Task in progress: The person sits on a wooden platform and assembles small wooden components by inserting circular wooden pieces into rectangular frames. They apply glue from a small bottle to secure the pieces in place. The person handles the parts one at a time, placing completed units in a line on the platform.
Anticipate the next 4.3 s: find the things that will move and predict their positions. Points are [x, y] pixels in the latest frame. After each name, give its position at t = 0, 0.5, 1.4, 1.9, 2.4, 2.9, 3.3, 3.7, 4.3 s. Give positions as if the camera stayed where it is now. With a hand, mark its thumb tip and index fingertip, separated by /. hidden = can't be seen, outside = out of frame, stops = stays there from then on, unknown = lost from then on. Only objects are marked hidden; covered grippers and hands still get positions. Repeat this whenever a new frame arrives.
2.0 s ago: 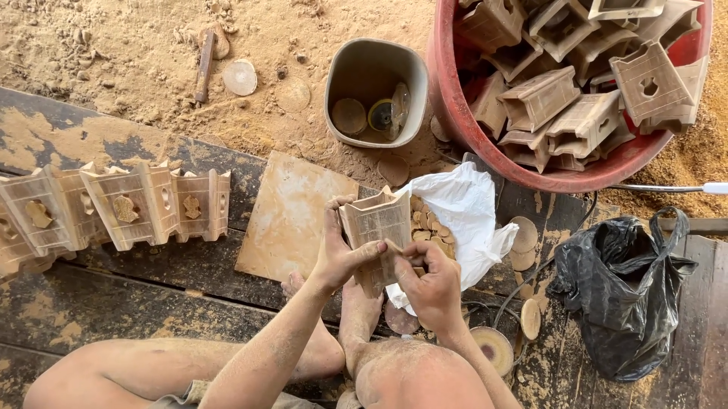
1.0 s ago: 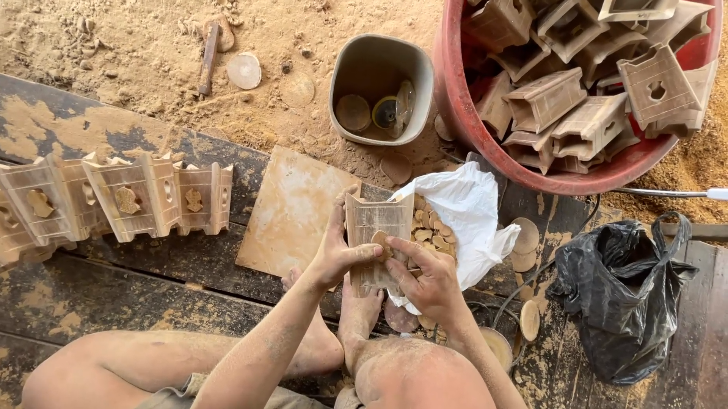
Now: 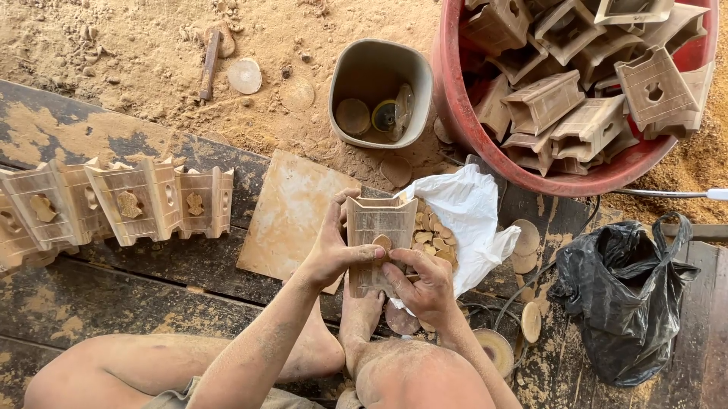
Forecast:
hollow tapered wooden frame: [381, 243] [378, 243] [340, 236] [354, 239] [361, 239] [355, 235] stops
small carved wooden ornament: [382, 248] [382, 246] [339, 239] [358, 242] [367, 257] [361, 260] stops
small white glue bottle: hidden hidden [414, 342] [417, 339] [448, 274] [408, 251] [407, 250] stops
left hand: [384, 254]/[359, 191] [383, 245]/[357, 194] [344, 236]/[317, 196] [355, 243]/[332, 201] [371, 263]/[332, 196] [359, 264]/[321, 201] stops
right hand: [385, 264]/[391, 254] [432, 241]/[431, 238] [438, 360]/[439, 338] [407, 341]/[411, 330] [448, 287]/[467, 264] [414, 259]/[429, 236] [411, 256]/[432, 237] stops

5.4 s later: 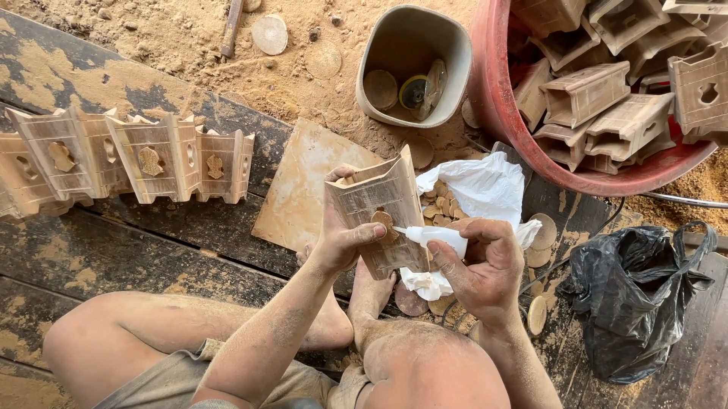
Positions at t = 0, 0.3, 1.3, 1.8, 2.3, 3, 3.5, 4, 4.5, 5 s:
hollow tapered wooden frame: [380, 214] [379, 213] [386, 213] [400, 210] [366, 184] [354, 179] [353, 178] [355, 181] [350, 176] [355, 182]
small carved wooden ornament: [384, 227] [384, 226] [390, 216] [413, 214] [399, 184] [388, 173] [388, 171] [379, 167] [371, 163] [373, 168]
small white glue bottle: [437, 239] [438, 238] [444, 226] [470, 221] [446, 213] [422, 209] [427, 212] [430, 209] [440, 211] [411, 212]
left hand: [385, 225]/[347, 171] [383, 224]/[346, 170] [364, 210]/[352, 168] [380, 226]/[360, 166] [369, 196]/[369, 178] [367, 186]/[339, 162] [366, 189]/[334, 163] [379, 215]/[309, 143] [336, 173]/[345, 160] [330, 174]/[364, 163]
right hand: [436, 243]/[469, 233] [434, 240]/[474, 233] [448, 231]/[484, 222] [483, 230]/[507, 239] [454, 215]/[485, 221] [416, 210]/[461, 214] [421, 211]/[465, 217] [420, 208]/[469, 214] [435, 215]/[482, 218] [406, 217]/[451, 215]

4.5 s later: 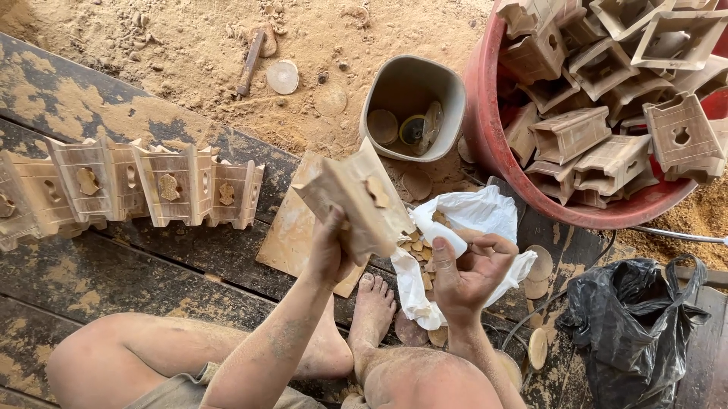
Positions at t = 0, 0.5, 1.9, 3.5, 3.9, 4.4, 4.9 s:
hollow tapered wooden frame: [356, 204] [361, 210] [254, 216] [150, 255] stops
small carved wooden ornament: [377, 192] [378, 197] [244, 223] hidden hidden hidden [142, 263]
small white glue bottle: [440, 235] [413, 235] [442, 297] [514, 314] [506, 315] [498, 328] [498, 328]
left hand: [344, 201]/[352, 190] [339, 201]/[370, 192] [189, 227]/[269, 181] [170, 312]/[193, 300] [312, 318]/[326, 286] [404, 260]/[406, 240] [417, 239]/[419, 219]
right hand: [436, 240]/[479, 243] [409, 241]/[451, 240] [439, 307]/[453, 289] [512, 319]/[526, 313] [506, 321]/[514, 312] [563, 365]/[562, 345] [444, 293]/[448, 284]

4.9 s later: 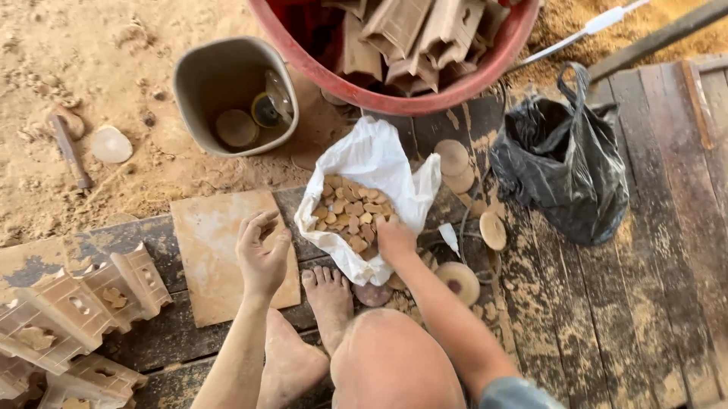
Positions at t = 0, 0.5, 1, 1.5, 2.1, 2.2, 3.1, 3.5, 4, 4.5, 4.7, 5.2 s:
hollow tapered wooden frame: hidden hidden outside [223, 58] [251, 256] [214, 275] [216, 289] [202, 315] [226, 288] [215, 295] [221, 288] [206, 291]
small carved wooden ornament: hidden hidden hidden [388, 218] [308, 246] [294, 249] [308, 257] [302, 260] [318, 265] [317, 280] [312, 279] [308, 259]
left hand: [287, 231]/[275, 213] [342, 75]/[337, 37] outside [243, 117]/[225, 78] [274, 222]/[291, 227] [280, 226]/[297, 236] [308, 275]/[300, 253] [299, 264]/[295, 261] [307, 263]/[313, 246] [308, 282]/[309, 252] [307, 273]/[308, 254] [295, 257]/[304, 242]
right hand: [383, 241]/[382, 231] [389, 239]/[387, 230] [396, 239]/[390, 231] [385, 215]/[385, 208] [316, 245]/[321, 249] [308, 245]/[305, 253] [317, 262]/[317, 248] [303, 280]/[312, 246] [321, 265]/[326, 258] [329, 272]/[318, 290] [323, 277]/[328, 278] [304, 266]/[316, 272]

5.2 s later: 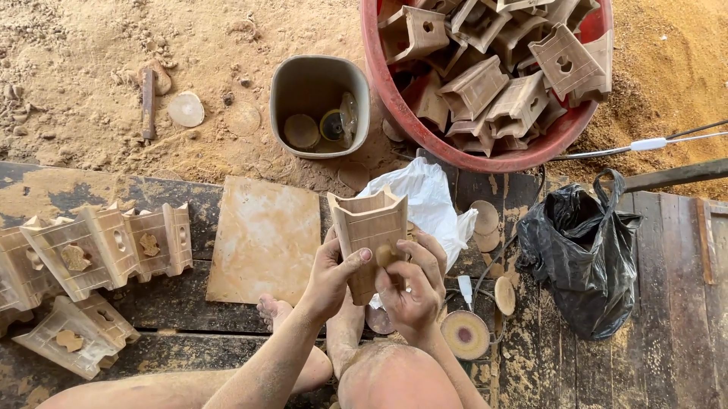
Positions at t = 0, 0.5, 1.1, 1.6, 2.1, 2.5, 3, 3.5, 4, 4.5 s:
small carved wooden ornament: [386, 256] [373, 253] [372, 257] [375, 256] [372, 250] [365, 246] [371, 247] [377, 243] [367, 242] [367, 238]
left hand: [369, 251]/[374, 242] [368, 253]/[372, 240] [383, 266]/[372, 255] [375, 262]/[374, 239] [373, 255]/[373, 235] [374, 250]/[365, 243] [382, 251]/[369, 243] [389, 249]/[378, 239] [376, 243]/[363, 235] [374, 239]/[363, 233]
right hand: [381, 260]/[389, 270] [375, 271]/[383, 249] [371, 273]/[383, 254] [379, 273]/[388, 257] [377, 271]/[382, 259] [388, 261]/[398, 252] [381, 255]/[384, 251] [386, 251]/[386, 246] [501, 263]/[507, 259] [454, 285]/[464, 274]

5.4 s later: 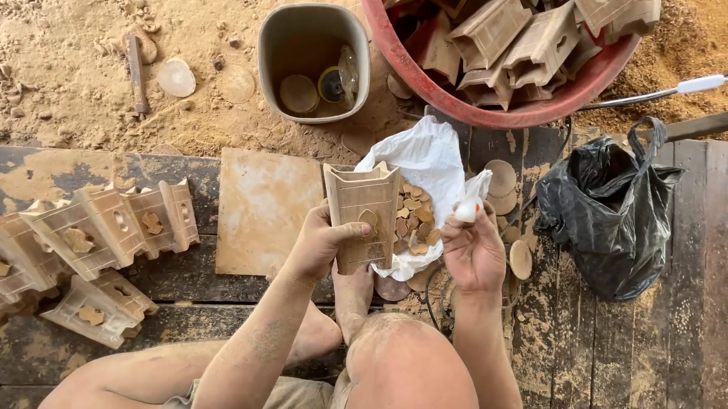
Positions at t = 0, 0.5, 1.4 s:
small white glue bottle: [468, 208] [418, 211] [410, 214]
left hand: [379, 231]/[365, 222] [374, 239]/[361, 226] [361, 239]/[361, 213]
right hand: [482, 214]/[481, 204] [429, 214]/[444, 196] [414, 220]/[438, 203]

